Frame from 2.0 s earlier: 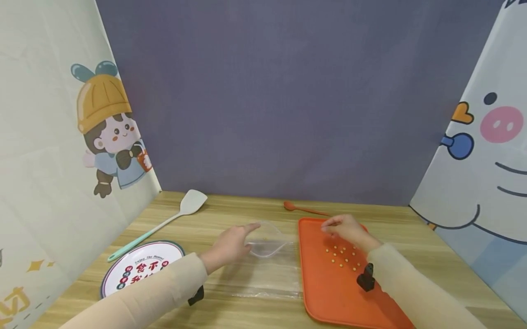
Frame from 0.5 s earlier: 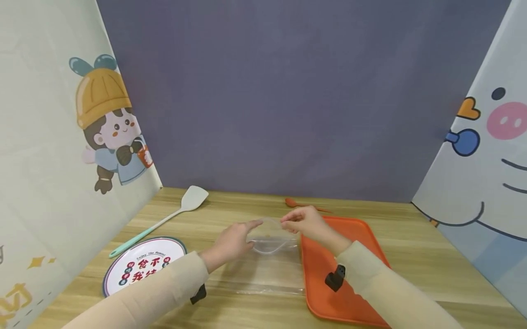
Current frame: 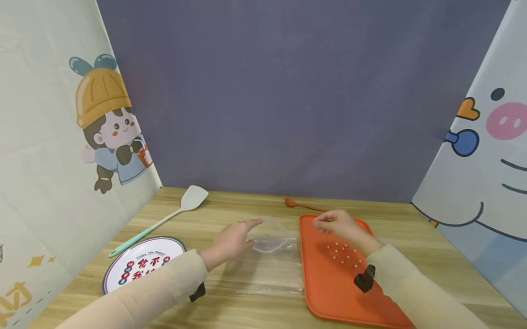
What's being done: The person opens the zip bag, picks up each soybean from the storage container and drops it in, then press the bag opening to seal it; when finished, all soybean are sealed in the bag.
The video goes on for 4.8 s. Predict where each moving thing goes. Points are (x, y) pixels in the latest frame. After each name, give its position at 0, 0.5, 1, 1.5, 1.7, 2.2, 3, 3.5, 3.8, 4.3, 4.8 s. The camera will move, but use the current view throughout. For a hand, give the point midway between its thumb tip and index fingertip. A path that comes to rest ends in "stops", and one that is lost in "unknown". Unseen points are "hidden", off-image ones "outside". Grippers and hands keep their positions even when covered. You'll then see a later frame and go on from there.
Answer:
yellow soybean: (337, 244) (337, 244) (337, 244) (336, 243) (338, 239) (328, 225) (289, 223) (274, 227) hidden hidden hidden
right hand: (316, 225) (341, 236) (340, 246) (339, 244) (340, 239) (330, 225) (290, 223) (278, 223) (282, 223) (302, 225) (320, 237)

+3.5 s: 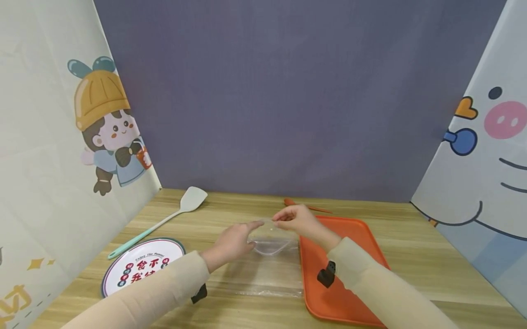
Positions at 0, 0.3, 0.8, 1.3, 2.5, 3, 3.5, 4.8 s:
yellow soybean: (328, 247) (328, 247) (328, 247) (328, 247) (327, 246) (322, 231) (300, 224) hidden
right hand: (276, 224) (280, 223) (300, 225) (319, 237) (329, 248) (323, 233) (300, 225) (315, 228)

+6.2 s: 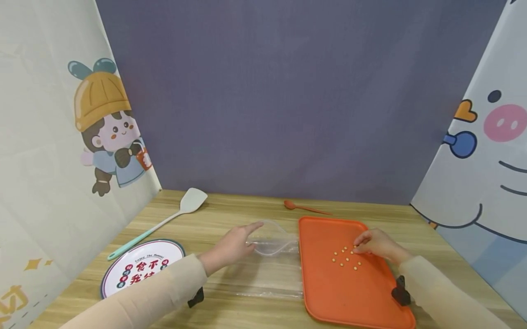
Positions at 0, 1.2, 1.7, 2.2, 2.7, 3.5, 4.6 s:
yellow soybean: (352, 251) (337, 224) (299, 220) (277, 222) hidden hidden hidden
right hand: (359, 250) (337, 225) (300, 221) (280, 223) (299, 221) (346, 235) (349, 251)

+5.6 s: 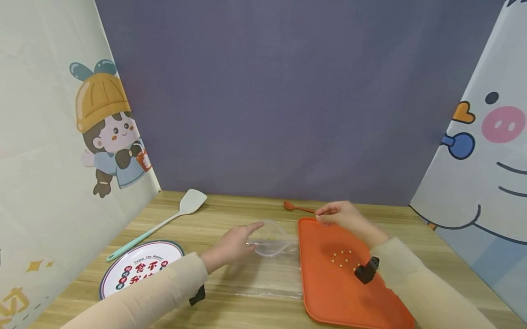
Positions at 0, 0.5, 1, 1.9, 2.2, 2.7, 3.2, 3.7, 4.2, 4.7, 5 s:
yellow soybean: (317, 218) (281, 223) hidden hidden hidden hidden hidden hidden hidden hidden hidden
yellow soybean: (350, 251) (350, 251) (350, 251) (350, 251) (350, 252) (345, 243) (312, 228) (279, 227) hidden hidden hidden
right hand: (318, 218) (283, 225) (293, 221) (354, 250) (354, 254) (348, 242) (312, 228) (280, 229) (296, 225) (333, 235) (345, 245)

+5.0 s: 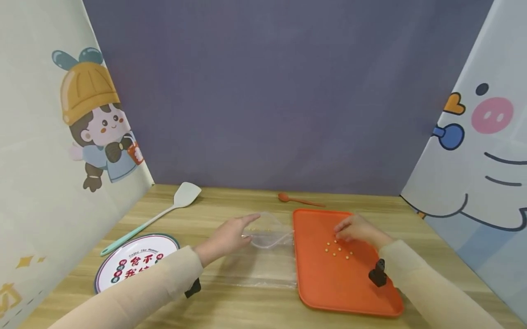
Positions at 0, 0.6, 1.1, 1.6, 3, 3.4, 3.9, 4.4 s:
yellow soybean: (335, 241) (334, 240) (319, 223) (282, 218) hidden hidden hidden hidden
yellow soybean: (328, 243) (328, 243) (328, 243) (328, 243) (328, 243) (328, 243) (329, 242) (324, 225)
right hand: (339, 236) (338, 241) (320, 223) (283, 220) (321, 230) (333, 243) (332, 244) (325, 226)

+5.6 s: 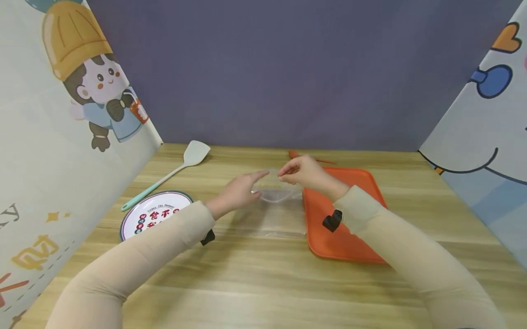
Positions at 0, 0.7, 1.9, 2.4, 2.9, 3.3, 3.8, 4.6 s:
yellow soybean: (355, 202) (355, 202) (353, 201) (351, 189) (327, 172) (298, 171) (281, 173) hidden
right hand: (282, 178) (317, 174) (357, 203) (353, 187) (328, 173) (300, 171) (284, 174) (322, 175)

